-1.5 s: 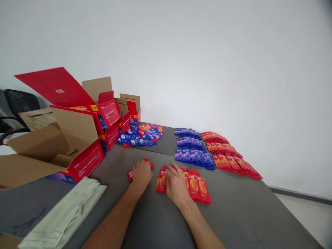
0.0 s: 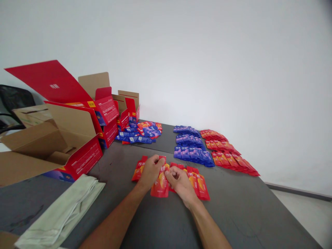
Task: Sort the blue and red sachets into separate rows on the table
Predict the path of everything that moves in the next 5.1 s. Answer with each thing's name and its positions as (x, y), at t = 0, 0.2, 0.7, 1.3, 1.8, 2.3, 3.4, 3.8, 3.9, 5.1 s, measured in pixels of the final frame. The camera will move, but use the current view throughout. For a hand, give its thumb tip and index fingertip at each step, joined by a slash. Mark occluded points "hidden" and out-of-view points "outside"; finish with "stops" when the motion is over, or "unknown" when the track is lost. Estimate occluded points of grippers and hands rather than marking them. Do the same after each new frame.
red sachet: (162, 177) (161, 175) (171, 158) (165, 173) (169, 176) (169, 177) (166, 177) hidden hidden hidden
red sachet: (139, 170) (139, 170) (139, 170) (139, 170) (139, 170) (139, 170) (140, 169) (161, 162) (166, 163) (163, 172)
left hand: (165, 159)/(161, 166) (160, 156)/(159, 162) (172, 172)/(172, 172) (164, 173)/(163, 164) (164, 176)/(164, 173) (169, 178)/(174, 172) (151, 172)/(153, 165) (163, 165)/(159, 149) (166, 166)/(163, 150) (161, 154)/(162, 161)
right hand: (166, 172)/(168, 179) (162, 179)/(166, 186) (172, 168)/(172, 171) (182, 175)/(180, 168) (175, 193)/(175, 171) (177, 190)/(175, 171) (171, 174)/(164, 172) (172, 169)/(168, 165) (172, 168)/(169, 165) (166, 176)/(173, 182)

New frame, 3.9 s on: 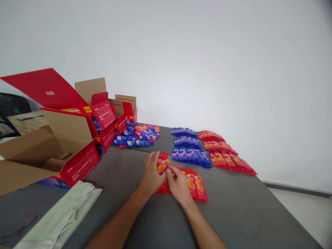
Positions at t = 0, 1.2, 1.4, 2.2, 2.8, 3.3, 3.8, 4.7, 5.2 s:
red sachet: (162, 165) (160, 175) (165, 165) (171, 169) (191, 181) (190, 183) (184, 180) hidden hidden
left hand: (164, 169)/(160, 152) (158, 157)/(159, 164) (166, 166)/(167, 169) (170, 164)/(171, 169) (187, 166)/(186, 170) (191, 195)/(193, 174) (188, 188)/(187, 168) (139, 139)/(140, 135) (139, 131)/(139, 125)
right hand: (169, 170)/(166, 168) (163, 179)/(170, 185) (166, 173)/(170, 179) (176, 170)/(179, 181) (197, 185)/(195, 175) (198, 186)/(193, 180) (191, 176)/(187, 172) (144, 144)/(141, 137) (144, 139)/(144, 138)

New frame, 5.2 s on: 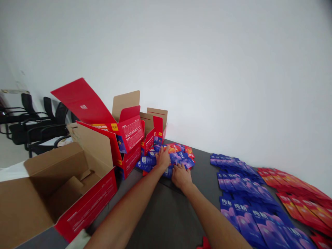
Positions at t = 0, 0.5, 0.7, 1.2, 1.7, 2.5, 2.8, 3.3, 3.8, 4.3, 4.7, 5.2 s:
red sachet: (170, 149) (171, 153) (169, 156) (156, 178) (157, 228) outside outside outside outside outside outside hidden
red sachet: hidden hidden (166, 155) (153, 174) (152, 211) (182, 248) outside outside outside outside outside outside
blue sachet: hidden hidden hidden (182, 181) (180, 192) stops
blue sachet: hidden hidden (170, 178) (164, 198) (164, 199) (164, 202) stops
left hand: (168, 155)/(168, 146) (169, 159)/(170, 151) (166, 164)/(168, 155) (152, 186)/(158, 179) (150, 231)/(151, 207) outside outside outside outside outside outside outside
right hand: (174, 169)/(173, 167) (175, 171)/(174, 171) (175, 173)/(173, 173) (174, 194)/(170, 196) (177, 247)/(170, 246) outside/(225, 247) outside outside outside outside outside outside

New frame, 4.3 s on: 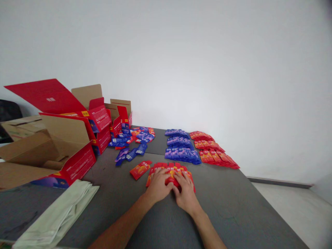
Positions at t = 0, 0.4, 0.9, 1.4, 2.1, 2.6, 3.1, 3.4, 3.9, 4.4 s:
red sachet: (140, 169) (140, 169) (139, 168) (143, 165) (153, 163) (158, 168) (163, 173) (164, 174) (164, 175) hidden
left hand: (171, 183)/(173, 177) (169, 187)/(173, 174) (146, 169)/(149, 163) (141, 167)/(140, 165) (154, 170)/(153, 161) (156, 166)/(157, 159) (158, 171)/(163, 168) (161, 171)/(165, 168) (163, 172)/(166, 168) (166, 179)/(166, 167)
right hand: (175, 187)/(174, 175) (175, 186)/(174, 175) (156, 174)/(153, 166) (151, 174)/(147, 167) (159, 167)/(159, 163) (166, 171)/(164, 167) (175, 176)/(171, 173) (172, 179)/(170, 173) (169, 184)/(170, 174) (169, 185)/(173, 172)

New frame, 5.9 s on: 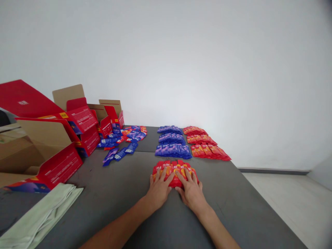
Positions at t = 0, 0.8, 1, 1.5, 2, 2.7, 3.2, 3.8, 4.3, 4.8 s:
row of red sachets: (174, 173) (206, 173) (213, 172) (221, 170) (221, 170) (225, 171) stops
blue sachet: (132, 147) (132, 147) (132, 147) (132, 147) (132, 147) (132, 147) (132, 147) (130, 148) (132, 154) (140, 160)
left hand: (169, 189)/(174, 173) (208, 186)/(209, 172) (217, 183)/(217, 170) (228, 180)/(227, 168) (229, 180)/(221, 165) (215, 179)/(206, 162) (165, 171)/(161, 157) (133, 158)/(132, 149) (133, 160)/(132, 157) (138, 163)/(137, 163)
right hand: (179, 187)/(178, 171) (216, 186)/(213, 171) (223, 184)/(220, 170) (234, 181)/(230, 167) (233, 181)/(230, 167) (216, 177)/(214, 161) (173, 168)/(173, 155) (144, 164)/(146, 153) (144, 165)/(145, 157) (140, 163)/(140, 166)

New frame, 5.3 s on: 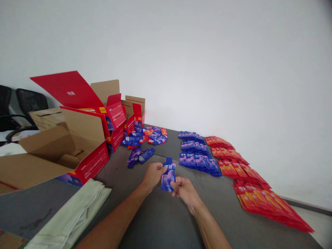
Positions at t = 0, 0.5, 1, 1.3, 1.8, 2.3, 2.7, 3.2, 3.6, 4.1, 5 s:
blue sachet: (168, 176) (166, 182) (166, 181) (172, 184) (172, 184) (172, 184) (172, 184) (173, 185) (173, 184) (173, 180) (174, 175)
blue sachet: (146, 155) (146, 155) (146, 155) (147, 154) (153, 160) (159, 161) (169, 168) (164, 176) (166, 180) (166, 178) (164, 173)
left hand: (167, 167)/(163, 173) (164, 177)/(165, 174) (162, 172)/(165, 174) (152, 165)/(151, 156) (157, 168)/(156, 162) (155, 163)/(157, 164) (165, 166)/(166, 167) (163, 176)/(161, 176) (163, 180)/(162, 176) (165, 177)/(169, 174) (150, 169)/(152, 167)
right hand: (170, 181)/(172, 188) (170, 188)/(167, 176) (167, 186)/(165, 176) (169, 185)/(168, 176) (173, 182)/(169, 179) (176, 178)/(171, 176) (173, 175)/(172, 177) (176, 185)/(175, 175) (174, 199)/(173, 177) (171, 193)/(170, 175) (159, 175)/(157, 168)

